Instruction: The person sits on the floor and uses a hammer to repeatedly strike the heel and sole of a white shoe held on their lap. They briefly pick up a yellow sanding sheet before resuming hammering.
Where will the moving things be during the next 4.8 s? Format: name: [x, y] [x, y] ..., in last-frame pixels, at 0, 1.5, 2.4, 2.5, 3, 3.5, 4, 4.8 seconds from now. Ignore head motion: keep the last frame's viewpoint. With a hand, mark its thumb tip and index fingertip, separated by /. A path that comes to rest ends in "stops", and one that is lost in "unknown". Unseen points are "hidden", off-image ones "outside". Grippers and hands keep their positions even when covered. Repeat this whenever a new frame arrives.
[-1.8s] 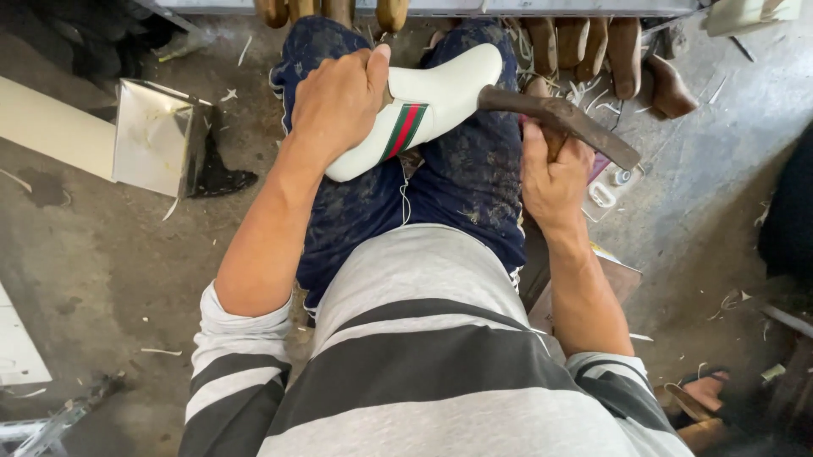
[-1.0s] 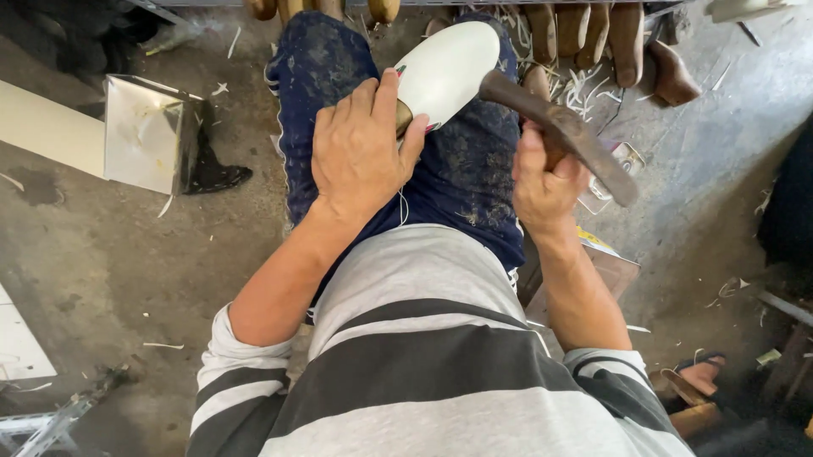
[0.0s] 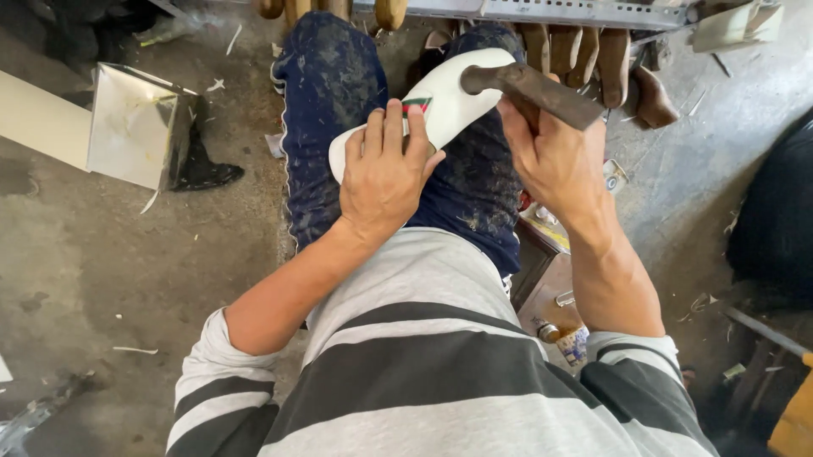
white slip-on shoe with red-green stripe on a wooden last: [419, 114] [421, 124] [434, 124] [435, 124] [432, 119] [430, 123] [423, 127] [420, 126]
cobbler's hammer with wooden handle: [528, 91] [532, 93] [576, 126] [531, 119] [539, 107] [525, 141] [533, 181] [528, 136]
left hand: [441, 148]/[415, 115] [450, 161]/[415, 121] [441, 133]/[416, 107] [441, 132]/[413, 113] [440, 125]/[410, 122] [425, 113]/[402, 116] [407, 80]/[388, 95] [426, 113]/[403, 119]
right hand: [508, 105]/[513, 98] [513, 103]/[520, 85] [546, 129]/[536, 161] [520, 131]/[523, 150] [517, 117]/[526, 131] [506, 153]/[509, 175] [514, 186]/[514, 186] [522, 139]/[531, 138]

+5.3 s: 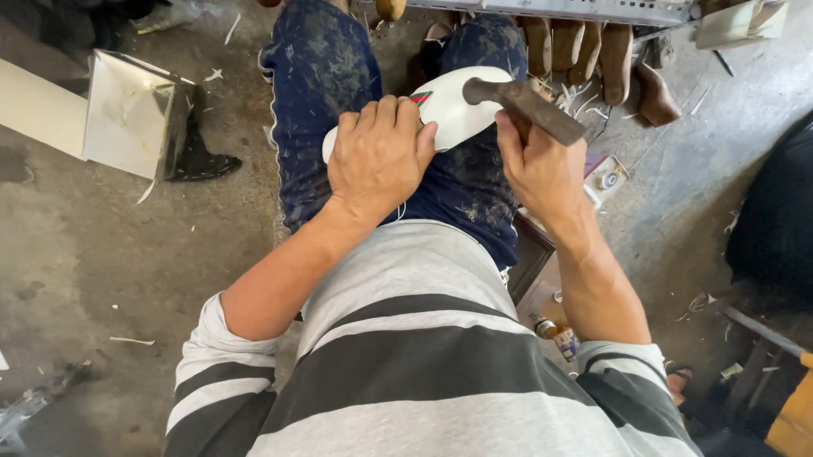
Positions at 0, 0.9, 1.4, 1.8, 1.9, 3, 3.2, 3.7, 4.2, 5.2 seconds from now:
white slip-on shoe with red-green stripe on a wooden last: [418, 117] [418, 121] [428, 116] [424, 116] [428, 115] [418, 147] [417, 136] [419, 128] stops
cobbler's hammer with wooden handle: [521, 107] [525, 117] [563, 155] [559, 137] [537, 134] [536, 93] [556, 105] [523, 161] [539, 108] [528, 181]
left hand: [432, 123]/[404, 119] [431, 118]/[401, 115] [417, 88]/[394, 96] [422, 103]/[399, 112] [424, 103]/[402, 109] [439, 187]/[427, 140] [447, 167]/[418, 116] [436, 122]/[410, 103] [433, 116]/[408, 118] [417, 79]/[394, 113]
right hand: [510, 113]/[520, 117] [503, 133]/[515, 152] [539, 161]/[532, 168] [529, 142]/[534, 130] [523, 143]/[527, 125] [517, 114]/[531, 107] [520, 120]/[522, 104] [504, 170]/[516, 156] [521, 120]/[521, 115] [511, 187]/[519, 170]

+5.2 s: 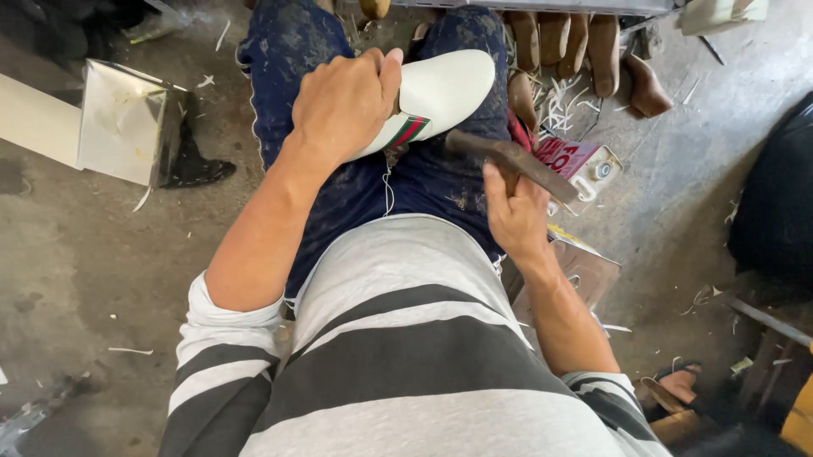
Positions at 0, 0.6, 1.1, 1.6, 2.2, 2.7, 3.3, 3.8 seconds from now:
white slip-on shoe with red-green stripe on a wooden last: [404, 107] [400, 109] [404, 106] [358, 90] [377, 97] [389, 96] [376, 98] [374, 100]
cobbler's hammer with wooden handle: [511, 160] [511, 107] [511, 170] [493, 203] [499, 174] stops
left hand: [393, 57]/[373, 95] [407, 90]/[381, 98] [424, 193]/[420, 172] [314, 73]/[373, 36] [319, 57]/[400, 50] [330, 49]/[396, 35] [318, 60]/[395, 53] [311, 76]/[374, 61]
right hand: [493, 166]/[502, 150] [502, 111]/[507, 92] [485, 185]/[489, 210] [478, 218]/[499, 235] [490, 184]/[491, 201] stops

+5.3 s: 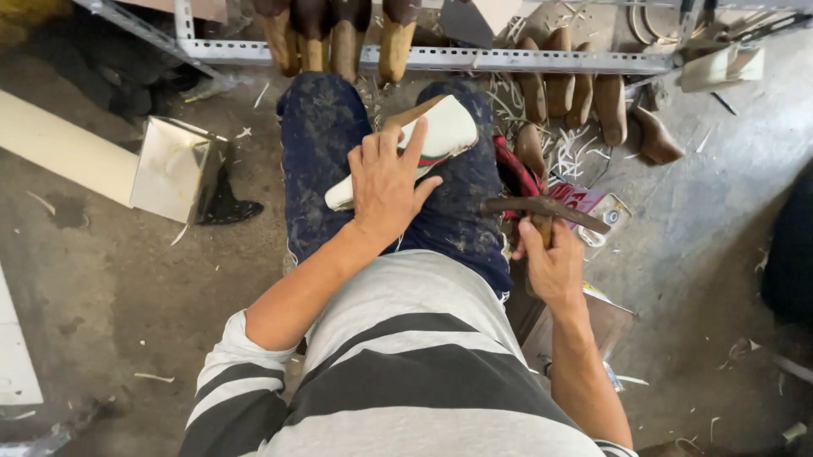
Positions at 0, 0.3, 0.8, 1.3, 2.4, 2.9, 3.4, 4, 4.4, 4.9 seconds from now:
white slip-on shoe with red-green stripe on a wooden last: [406, 152] [419, 147] [415, 147] [410, 151] [414, 171] [404, 202] [380, 193] [361, 183] [345, 183] [353, 175]
cobbler's hammer with wooden handle: [544, 211] [560, 185] [538, 132] [528, 134] [558, 114] [544, 176] [487, 216] [513, 195] [456, 183] [455, 203]
left hand: [440, 180]/[421, 121] [482, 153]/[438, 117] [479, 154]/[438, 103] [479, 157]/[432, 90] [481, 183]/[440, 121] [433, 237]/[394, 153] [409, 226]/[369, 149] [385, 218]/[343, 141] [370, 217]/[317, 144] [384, 197]/[342, 130]
right hand: [527, 221]/[523, 235] [543, 193]/[538, 191] [518, 150]/[530, 152] [513, 147]/[528, 162] [537, 135]/[549, 162] [516, 186]/[520, 229] [465, 221]/[471, 201] [468, 202]/[463, 218] [430, 192]/[441, 179] [427, 199]/[435, 191]

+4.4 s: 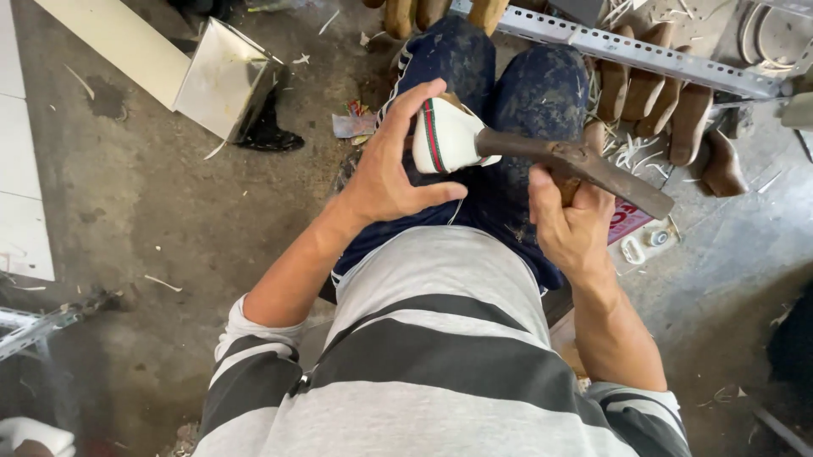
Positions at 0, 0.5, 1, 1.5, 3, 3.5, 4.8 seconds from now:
white slip-on shoe with red-green stripe on a wooden last: [450, 135] [458, 128] [445, 130] [431, 125] [453, 126] [451, 114] [450, 97]
cobbler's hammer with wooden handle: [572, 163] [584, 184] [586, 143] [555, 139] [536, 161] [556, 113] [510, 109]
left hand: [465, 179]/[433, 83] [486, 160]/[460, 74] [466, 167]/[443, 82] [443, 162]/[419, 81] [474, 159]/[450, 76] [472, 141]/[446, 55] [403, 70]/[432, 40]
right hand: [540, 166]/[553, 155] [548, 173]/[566, 166] [548, 147]/[551, 171] [527, 147]/[523, 149] [520, 174]/[530, 154] [536, 121]/[538, 160] [480, 112]/[504, 111]

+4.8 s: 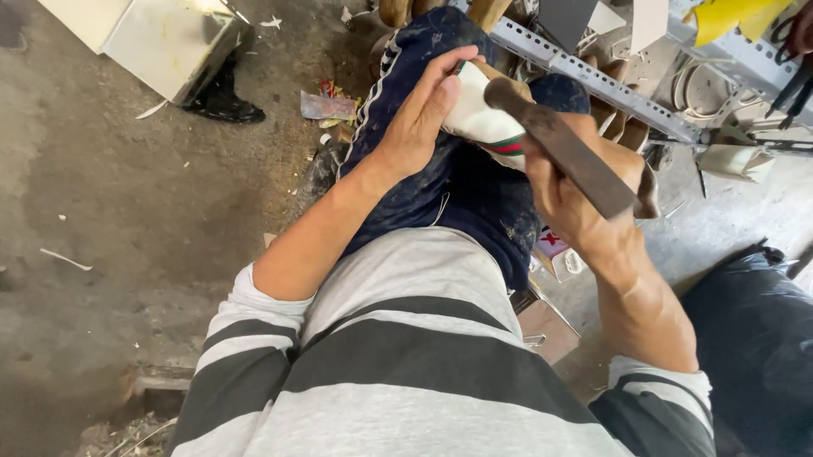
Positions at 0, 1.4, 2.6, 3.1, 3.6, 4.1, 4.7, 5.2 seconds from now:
white slip-on shoe with red-green stripe on a wooden last: [488, 117] [531, 123] [546, 124] [545, 125] [543, 120] [546, 126] [532, 132] [522, 143]
cobbler's hammer with wooden handle: [556, 145] [660, 277] [657, 178] [674, 143] [630, 133] [565, 218] [615, 169] [623, 143]
left hand: [450, 83]/[476, 53] [488, 149]/[479, 65] [568, 156]/[556, 104] [560, 156]/[552, 109] [560, 139]/[546, 102] [563, 105]/[531, 103] [555, 137]/[535, 108] [542, 175]/[528, 137]
right hand: [526, 142]/[547, 145] [548, 176]/[545, 186] [626, 172]/[644, 159] [642, 144]/[632, 162] [598, 145]/[607, 181] [551, 215]/[557, 205] [607, 172]/[612, 163] [601, 154]/[610, 173]

